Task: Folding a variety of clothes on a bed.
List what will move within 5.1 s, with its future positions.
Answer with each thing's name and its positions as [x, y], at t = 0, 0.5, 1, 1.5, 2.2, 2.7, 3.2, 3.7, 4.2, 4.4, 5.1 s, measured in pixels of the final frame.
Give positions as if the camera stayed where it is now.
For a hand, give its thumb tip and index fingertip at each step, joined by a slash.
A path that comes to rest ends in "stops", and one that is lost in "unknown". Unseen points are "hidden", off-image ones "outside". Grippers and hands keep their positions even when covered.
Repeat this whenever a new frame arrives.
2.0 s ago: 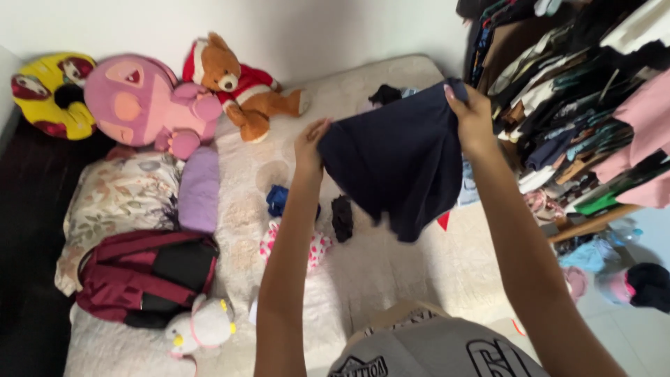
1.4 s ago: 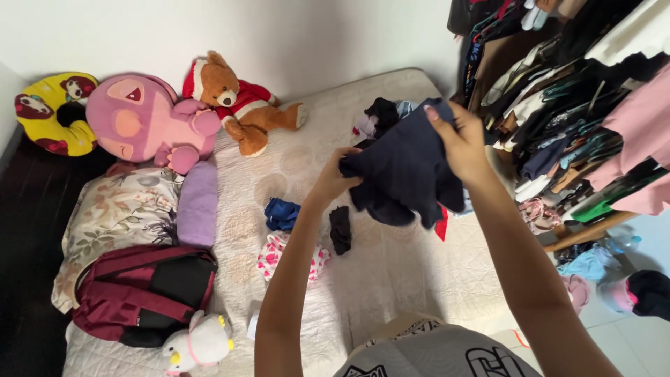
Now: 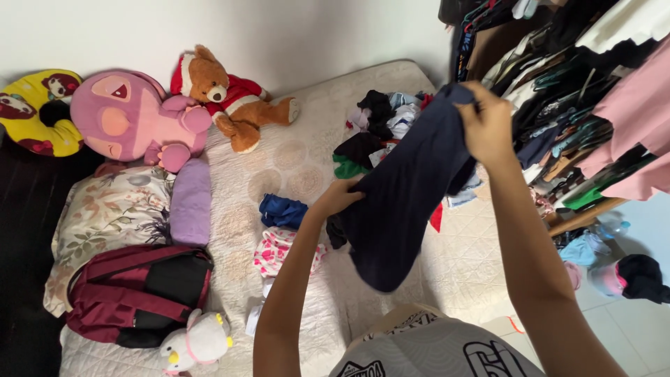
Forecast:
navy shorts with grey trim: [406, 188] [418, 162] [367, 194] [383, 188] [393, 180] [378, 146] [363, 172] [379, 197] [380, 178] [372, 175] [365, 162]
left hand: [363, 196]/[367, 180] [357, 162]/[356, 163] [385, 158]/[363, 147] [361, 159]/[359, 137] [340, 146]/[342, 130] [394, 157]/[355, 122] [357, 150]/[349, 121] [356, 162]/[376, 147] [366, 185]/[365, 154] [358, 177]/[361, 173] [348, 155]/[349, 142]
right hand: [452, 97]/[453, 89] [471, 101]/[481, 108] [389, 163]/[375, 159] [405, 175]/[404, 158] [428, 144]/[438, 131] [387, 174]/[396, 146] [375, 170]/[372, 132] [405, 140]/[372, 133] [403, 151]/[398, 120] [410, 150]/[391, 122] [386, 167]/[378, 134]

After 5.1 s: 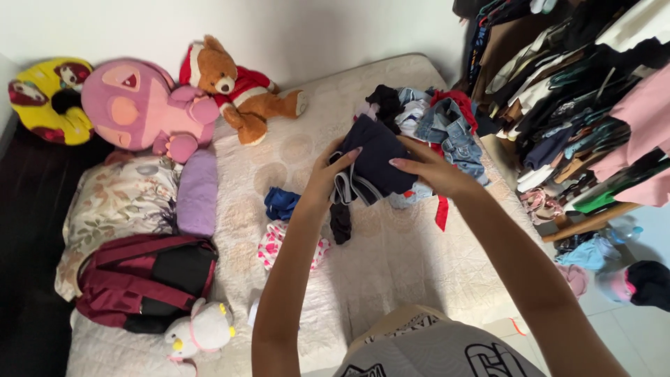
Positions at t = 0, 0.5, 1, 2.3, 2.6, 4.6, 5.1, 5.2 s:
navy shorts with grey trim: [372, 159] [375, 136] [373, 148] [345, 162] [331, 159] [347, 231] [340, 244] [340, 244]
blue denim shorts: [449, 129] [449, 129] [449, 129] [449, 129] [449, 129] [480, 128] [465, 139] [479, 150]
left hand: [355, 152]/[357, 138] [312, 148]/[344, 140] [311, 145]/[359, 146] [345, 172]/[347, 163] [327, 174]/[323, 163] [335, 235]/[330, 226] [345, 175]/[343, 162] [342, 169]/[342, 158]
right hand: [393, 164]/[386, 131] [402, 148]/[401, 131] [388, 158]/[394, 132] [369, 198]/[353, 169] [380, 202]/[370, 171] [452, 156]/[456, 142] [473, 152]/[478, 141] [488, 128]/[495, 115]

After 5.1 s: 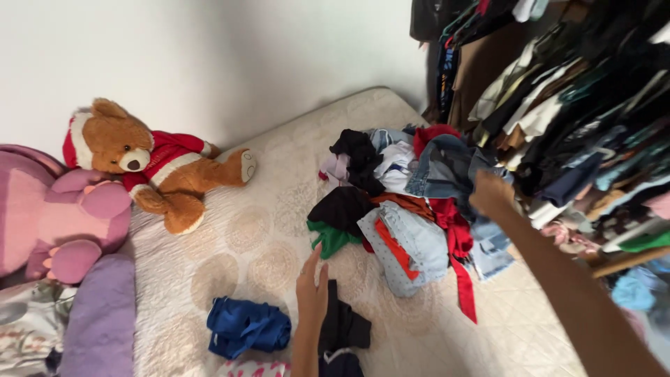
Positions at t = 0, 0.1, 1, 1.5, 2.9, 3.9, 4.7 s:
blue denim shorts: [461, 178] [486, 194] [492, 303] [505, 237] [484, 338] outside outside
left hand: [324, 264]/[319, 245] [318, 264]/[316, 247] [376, 314]/[373, 279] [369, 290]/[338, 258] [370, 344]/[371, 328] outside outside
right hand: [476, 194]/[479, 180] [496, 169]/[501, 152] outside [643, 121]/[651, 78] [539, 163]/[499, 116] outside/[393, 366] [369, 310]/[368, 305]

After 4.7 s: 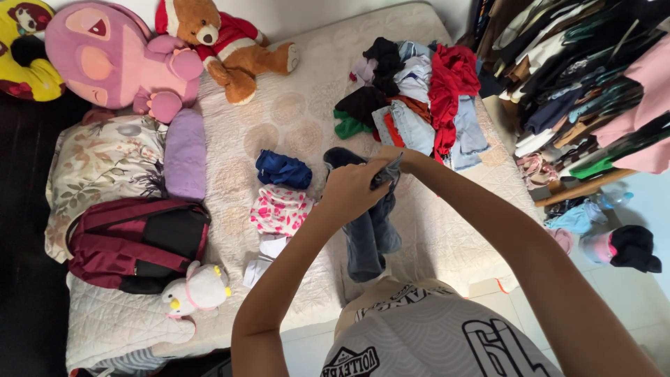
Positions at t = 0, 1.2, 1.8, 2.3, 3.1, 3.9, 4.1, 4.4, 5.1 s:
blue denim shorts: [366, 215] [381, 137] [398, 136] [406, 130] [389, 134] [390, 164] [375, 152] [368, 135] [383, 175]
left hand: [388, 185]/[388, 161] [394, 188]/[372, 149] [379, 188]/[344, 162] [322, 168]/[331, 167] [278, 121]/[285, 100] [245, 120]/[230, 99] [265, 73]/[262, 70] [281, 97]/[277, 90] [295, 112]/[289, 119]
right hand: [368, 168]/[368, 170] [395, 58]/[402, 53] [405, 44]/[412, 38] [470, 25]/[475, 22] [532, 61]/[508, 50] [582, 93]/[584, 82] [470, 33]/[494, 13] [449, 78]/[470, 64] [439, 98]/[459, 89]

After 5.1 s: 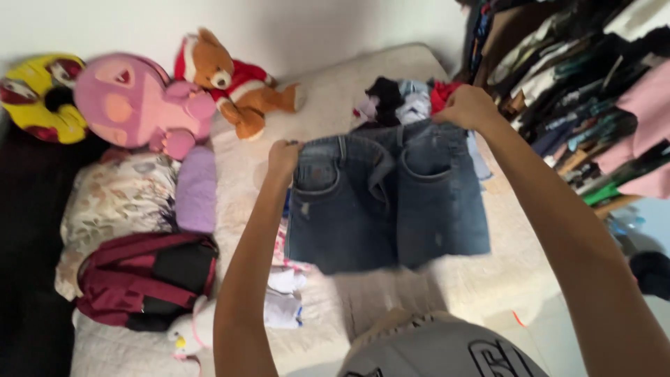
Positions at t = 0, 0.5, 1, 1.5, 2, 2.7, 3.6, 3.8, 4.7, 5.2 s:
blue denim shorts: [385, 199] [376, 186] [370, 204] [372, 199] [365, 180] [385, 168] [383, 185] [385, 189] [375, 208] [377, 206]
left hand: [301, 141]/[294, 148] [364, 144]/[353, 146] [397, 171]/[372, 154] [364, 161]/[349, 144] [346, 152]/[334, 132] [349, 137]/[336, 128] [311, 136]/[320, 147] [314, 143]/[318, 141] [325, 157]/[312, 134] [325, 158]/[302, 125]
right hand: [435, 126]/[453, 117] [385, 140]/[395, 143] [387, 145]/[393, 152] [396, 135]/[390, 131] [398, 160]/[397, 127] [418, 111]/[418, 110] [415, 131]/[418, 122] [421, 133]/[421, 126] [417, 187]/[428, 108] [416, 198]/[407, 135]

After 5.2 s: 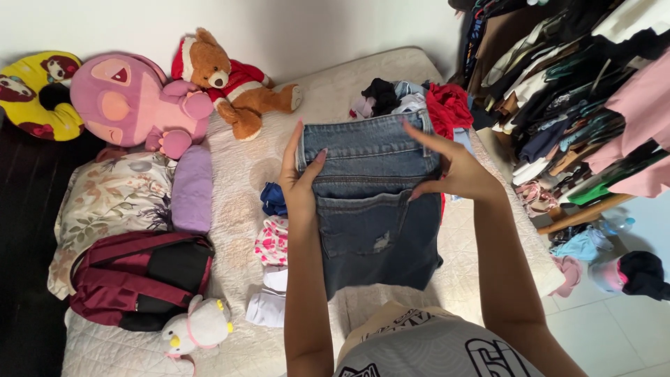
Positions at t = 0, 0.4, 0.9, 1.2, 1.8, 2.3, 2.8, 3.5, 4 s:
blue denim shorts: [375, 201] [371, 195] [357, 198] [378, 196] [398, 208] [392, 209] [382, 210] [369, 217] [365, 211]
left hand: [325, 155]/[302, 123] [329, 159]/[322, 135] [324, 159]/[324, 144] [351, 179]/[325, 148] [361, 210]/[345, 148] [362, 186]/[328, 148] [343, 161]/[319, 140] [325, 162]/[313, 146] [324, 174]/[328, 172]
right hand: [413, 194]/[403, 133] [407, 191]/[405, 137] [399, 206]/[391, 162] [420, 191]/[412, 146] [424, 195]/[417, 148] [425, 166]/[438, 123] [429, 156]/[433, 128] [408, 224]/[396, 147] [412, 206]/[404, 164]

